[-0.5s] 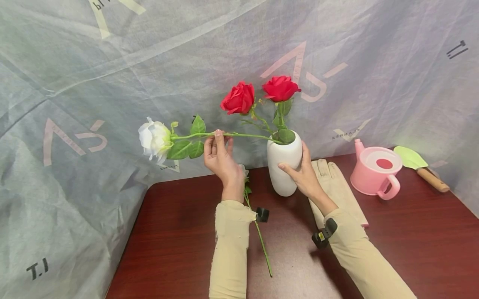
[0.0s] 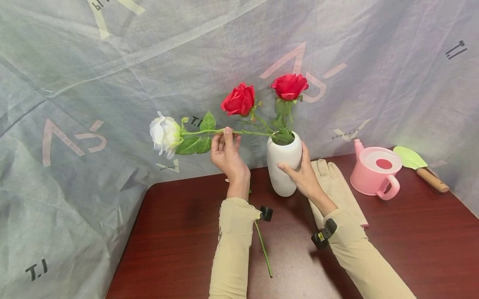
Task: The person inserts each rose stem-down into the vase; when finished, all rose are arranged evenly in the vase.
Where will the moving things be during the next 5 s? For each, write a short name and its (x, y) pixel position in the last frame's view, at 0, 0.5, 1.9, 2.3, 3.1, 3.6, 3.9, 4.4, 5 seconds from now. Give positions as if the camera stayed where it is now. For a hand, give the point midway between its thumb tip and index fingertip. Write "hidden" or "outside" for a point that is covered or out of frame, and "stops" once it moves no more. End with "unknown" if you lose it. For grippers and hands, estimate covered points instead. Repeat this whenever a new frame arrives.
bluish-white rose: (168, 134) (143, 138) (152, 130) (182, 125) (221, 103) (235, 101) (242, 115) stops
left hand: (230, 129) (212, 130) (221, 126) (242, 127) (264, 131) (274, 136) (258, 155) (236, 196) (249, 204)

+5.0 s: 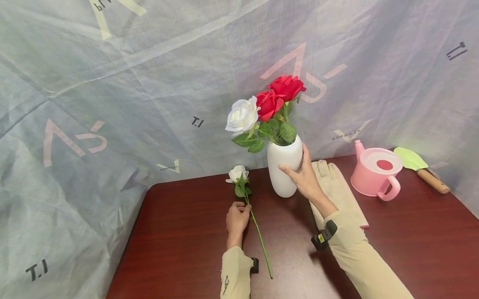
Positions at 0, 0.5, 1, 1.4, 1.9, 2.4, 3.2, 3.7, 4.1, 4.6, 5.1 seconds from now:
cream-white rose: (238, 174) (238, 175) (232, 178) (222, 178) (206, 185) (193, 191) (155, 206) (143, 208) (139, 207) (138, 205) (137, 199)
left hand: (250, 205) (251, 204) (249, 205) (242, 203) (236, 203) (229, 202) (202, 195) (191, 188) (188, 181) (190, 176) (193, 170)

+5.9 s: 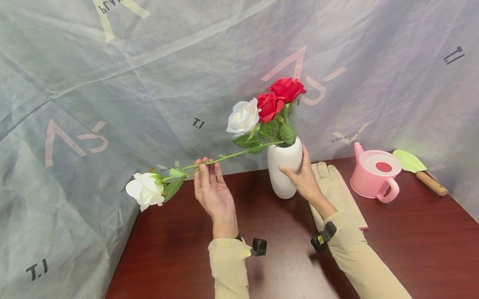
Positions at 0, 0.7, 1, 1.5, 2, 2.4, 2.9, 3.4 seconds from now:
cream-white rose: (147, 190) (155, 177) (162, 166) (186, 158) (208, 145) (238, 129) (265, 123) (276, 123)
left hand: (204, 161) (218, 153) (229, 148) (246, 143) (258, 139) (271, 138) (282, 145) (283, 147)

